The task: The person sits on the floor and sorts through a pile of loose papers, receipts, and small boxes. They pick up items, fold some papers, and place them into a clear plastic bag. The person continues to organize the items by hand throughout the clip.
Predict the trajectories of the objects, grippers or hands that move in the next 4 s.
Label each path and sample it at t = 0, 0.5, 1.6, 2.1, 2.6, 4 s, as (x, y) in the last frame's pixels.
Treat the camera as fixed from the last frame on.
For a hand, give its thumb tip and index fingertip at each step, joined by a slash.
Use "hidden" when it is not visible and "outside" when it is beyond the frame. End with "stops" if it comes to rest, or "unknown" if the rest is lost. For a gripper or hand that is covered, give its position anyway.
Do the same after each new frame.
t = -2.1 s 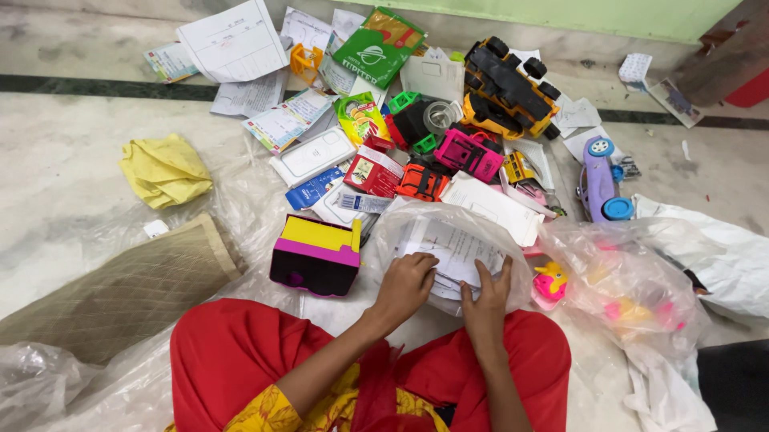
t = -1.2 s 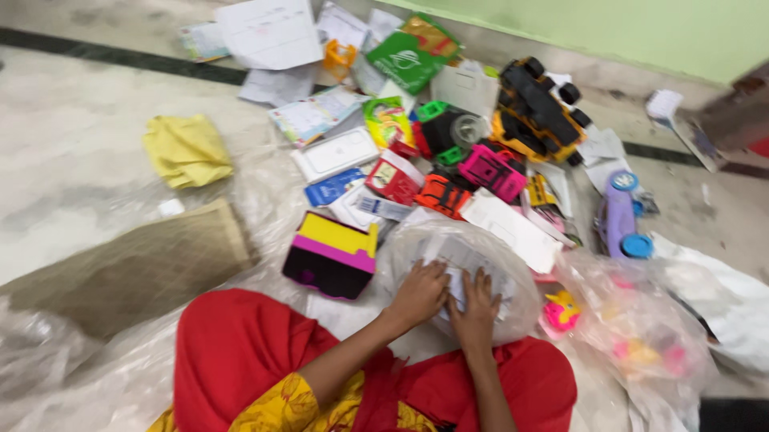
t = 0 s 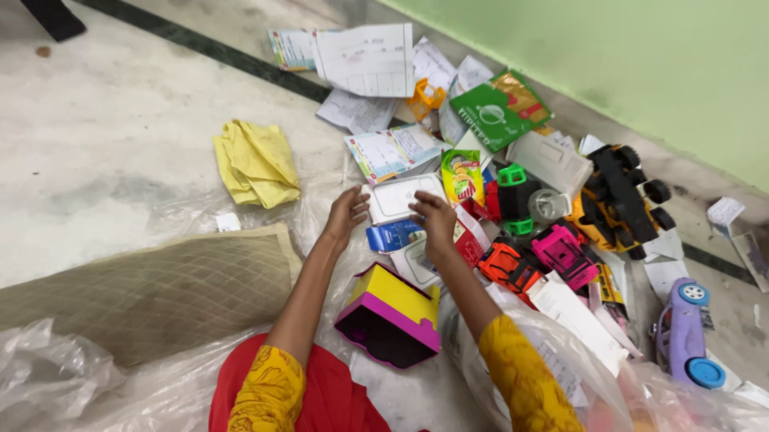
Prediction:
colorful printed leaflet: (394, 152) (388, 146) (437, 221) (494, 351) (534, 404) (512, 368)
left hand: (357, 190)/(366, 190) (356, 161)/(367, 158) (401, 231)/(410, 216) (440, 351)/(463, 333) (487, 395)/(501, 374) (496, 386)/(503, 366)
right hand: (418, 204)/(417, 194) (400, 163)/(398, 159) (507, 241)/(501, 221) (551, 397)/(558, 371) outside (522, 386)/(534, 364)

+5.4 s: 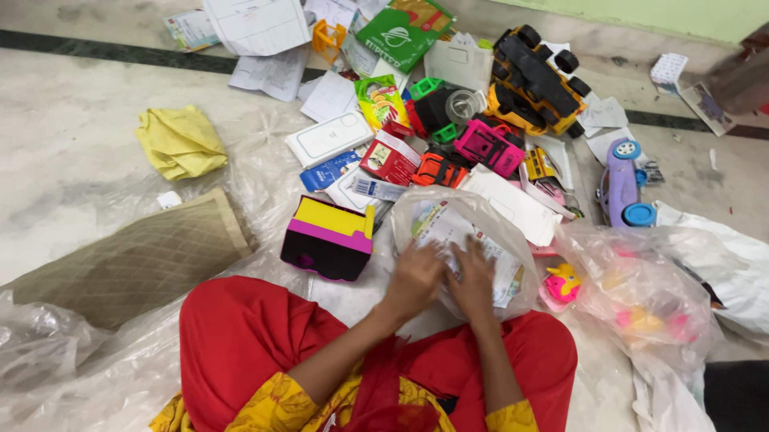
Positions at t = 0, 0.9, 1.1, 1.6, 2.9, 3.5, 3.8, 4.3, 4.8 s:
white folded paper: (330, 97) (330, 97) (330, 97) (330, 97) (314, 98) (320, 93) (313, 62) (384, 98) (444, 208)
left hand: (439, 273)/(444, 261) (445, 269)/(447, 256) (408, 221)/(410, 210) (315, 135)/(317, 140) (312, 120)/(313, 117) (310, 116)/(307, 110) (300, 89)/(301, 81) (346, 97)/(349, 85) (399, 192)/(409, 186)
right hand: (444, 268)/(453, 243) (458, 261)/(461, 249) (428, 249)/(428, 236) (343, 137)/(339, 128) (340, 124)/(325, 122) (341, 96)/(343, 77) (350, 71)/(348, 63) (424, 115)/(416, 108) (486, 240)/(498, 219)

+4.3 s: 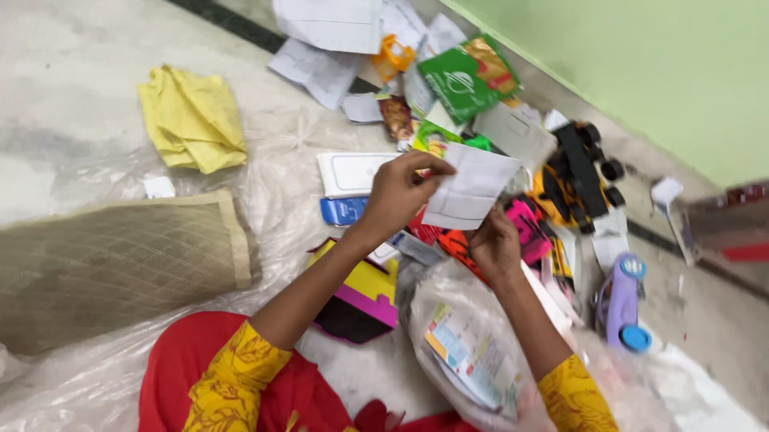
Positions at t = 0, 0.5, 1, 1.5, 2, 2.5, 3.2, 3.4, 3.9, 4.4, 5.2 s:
white folded paper: (471, 186) (496, 334) (477, 365) (496, 365) (468, 335) (482, 345) stops
small printed paper slip: (362, 107) (362, 107) (362, 107) (362, 107) (362, 107) (362, 107) (362, 107) (362, 107) (364, 102) (370, 119) (433, 222)
left hand: (439, 180)/(449, 170) (463, 312)/(474, 305) (454, 361)/(455, 343) (468, 381)/(477, 366) (447, 361)/(459, 338) (459, 323)/(468, 300) (330, 169)/(331, 168) (319, 153)/(321, 154) (329, 144)/(333, 148) (335, 143)/(339, 146) (371, 207)/(385, 203)
right hand: (495, 209)/(488, 196) (524, 378)/(537, 352) (497, 416)/(500, 394) (479, 402)/(502, 382) (449, 358)/(471, 332) (460, 373)/(459, 357) (357, 227)/(352, 212) (354, 162)/(350, 151) (354, 119)/(351, 105) (358, 128)/(362, 128) (459, 243)/(451, 237)

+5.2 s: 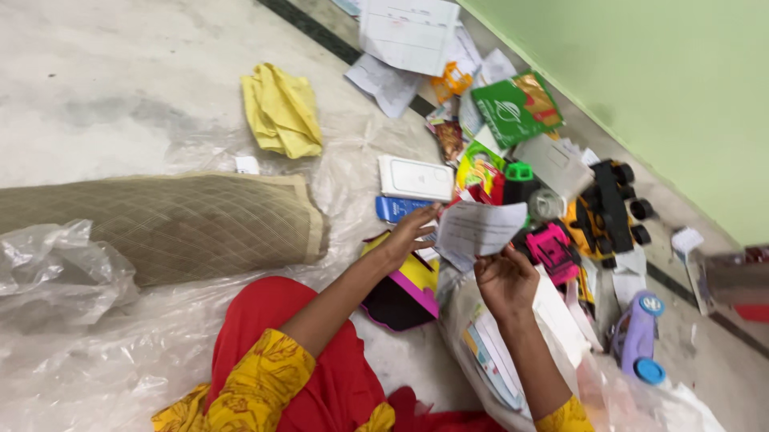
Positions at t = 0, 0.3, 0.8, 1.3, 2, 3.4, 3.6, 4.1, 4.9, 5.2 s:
small printed paper slip: (479, 230) (503, 305) (487, 362) (509, 369) (506, 352) hidden hidden hidden (508, 347) (508, 347)
folded printed sheet: (383, 84) (383, 84) (383, 84) (383, 84) (383, 84) (383, 84) (383, 84) (400, 106) (492, 143) (548, 232)
left hand: (435, 206)/(441, 207) (478, 288)/(486, 277) (475, 345)/(476, 329) (504, 371)/(515, 343) (492, 375)/(494, 348) (402, 150)/(400, 154) (398, 120)/(393, 120) (391, 118)/(384, 97) (455, 136)/(462, 122) (510, 228)/(515, 198)
right hand: (510, 246)/(504, 240) (559, 335)/(550, 310) (534, 397)/(547, 387) (518, 400)/(537, 389) (494, 376)/(507, 358) (416, 169)/(409, 164) (420, 132)/(418, 125) (394, 126)/(403, 112) (507, 186)/(506, 172) (597, 284)/(580, 254)

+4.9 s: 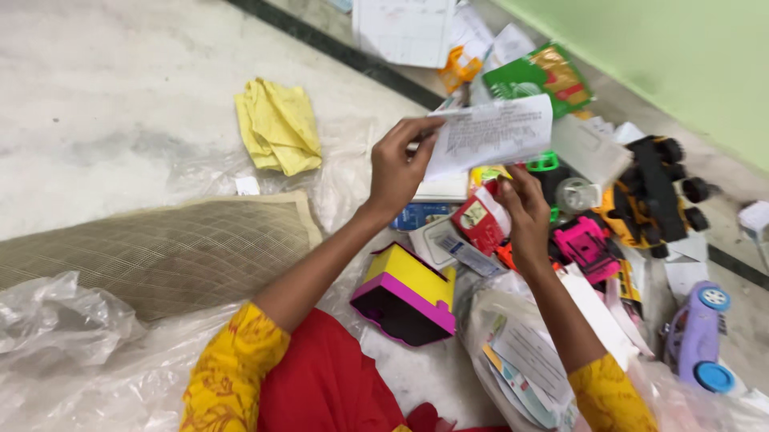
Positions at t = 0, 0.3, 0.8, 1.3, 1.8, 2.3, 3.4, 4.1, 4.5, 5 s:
folded printed sheet: (487, 136) (553, 234) (563, 334) (529, 403) (551, 385) (543, 371) (532, 353) stops
left hand: (434, 138)/(440, 121) (498, 249)/(501, 212) (528, 364)/(527, 306) (521, 401)/(521, 364) (522, 375)/(519, 324) (525, 407)/(532, 386) (443, 278)/(447, 264) (267, 178)/(266, 166) (244, 194)/(230, 198) (242, 193)/(220, 198)
right hand: (506, 185)/(505, 168) (620, 296)/(598, 259) (609, 411)/(625, 379) outside (546, 428)/(554, 410) (537, 399)/(544, 391) (502, 405)/(501, 392) (305, 254)/(287, 246) (256, 189)/(239, 178) (249, 177)/(249, 168)

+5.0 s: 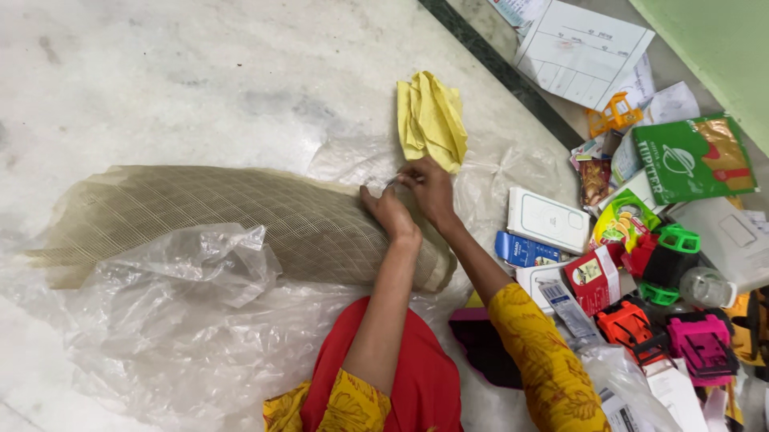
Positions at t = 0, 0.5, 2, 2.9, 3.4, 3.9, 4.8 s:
small white barcode label: (395, 182) (496, 218) outside outside stops
flattened off-white phone case box: (725, 240) (725, 240) (725, 240) (725, 240) (725, 240) outside outside
left hand: (389, 189)/(363, 185) (473, 207)/(476, 189) outside (736, 373)/(726, 354) (752, 260)/(749, 253) outside (734, 336)/(729, 305)
right hand: (401, 176)/(404, 168) (521, 232)/(530, 210) outside outside outside outside (753, 387)/outside

